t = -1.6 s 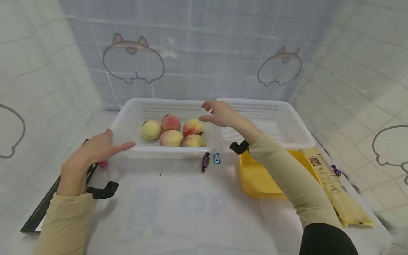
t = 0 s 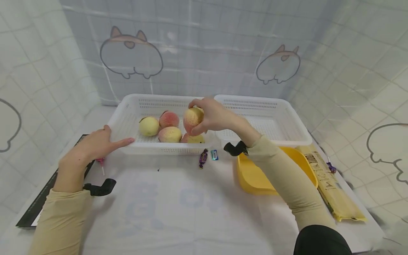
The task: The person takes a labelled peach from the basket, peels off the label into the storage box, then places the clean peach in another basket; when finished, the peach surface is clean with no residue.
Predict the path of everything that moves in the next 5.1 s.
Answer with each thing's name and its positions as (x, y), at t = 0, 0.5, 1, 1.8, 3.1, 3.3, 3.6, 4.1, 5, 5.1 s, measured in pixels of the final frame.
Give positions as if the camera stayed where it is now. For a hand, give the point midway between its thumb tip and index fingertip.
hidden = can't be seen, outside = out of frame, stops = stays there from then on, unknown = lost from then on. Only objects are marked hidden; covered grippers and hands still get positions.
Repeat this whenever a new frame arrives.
yellow and red peach: (193, 120) (197, 174) (184, 175) (182, 175) stops
round black and gold label: hidden hidden (191, 172) (187, 172) (248, 163) (253, 169) stops
left hand: (110, 133) (111, 135) (148, 131) (174, 176) (177, 174) (177, 174) (177, 174) (176, 174) (175, 172) (170, 170)
right hand: (184, 122) (187, 176) (177, 175) (180, 175) (245, 162) (248, 166) (247, 165) (245, 167) (175, 180) (175, 180)

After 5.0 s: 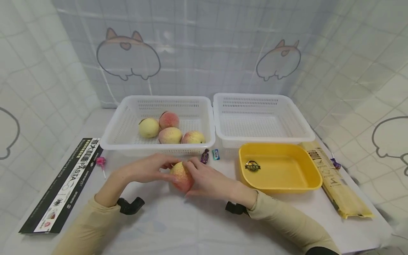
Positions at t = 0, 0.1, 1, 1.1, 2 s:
yellow and red peach: (182, 177) (182, 177) (183, 176) (188, 171) (235, 106)
left hand: (176, 174) (171, 172) (111, 137) stops
right hand: (176, 181) (176, 182) (178, 180) (183, 174) (227, 101)

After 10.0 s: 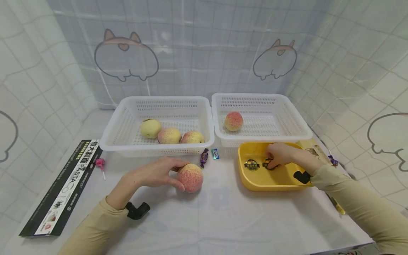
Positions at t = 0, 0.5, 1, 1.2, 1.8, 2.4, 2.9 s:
pinkish red peach: (191, 178) (190, 178) (189, 177) (188, 179) (188, 179) (211, 150) (247, 104)
left hand: (182, 177) (182, 177) (182, 177) (166, 166) (110, 135) stops

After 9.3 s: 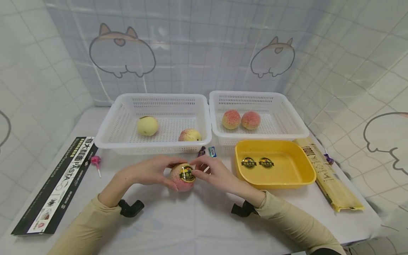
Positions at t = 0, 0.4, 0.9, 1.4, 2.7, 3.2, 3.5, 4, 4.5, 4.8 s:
round black and gold label: (187, 174) (190, 176) (198, 164) (257, 150) hidden (282, 162) stops
left hand: (179, 180) (181, 181) (180, 178) (178, 179) (178, 179) (178, 178) (177, 178) (135, 140) (105, 132) (105, 132)
right hand: (185, 171) (187, 172) (195, 165) (252, 151) unknown

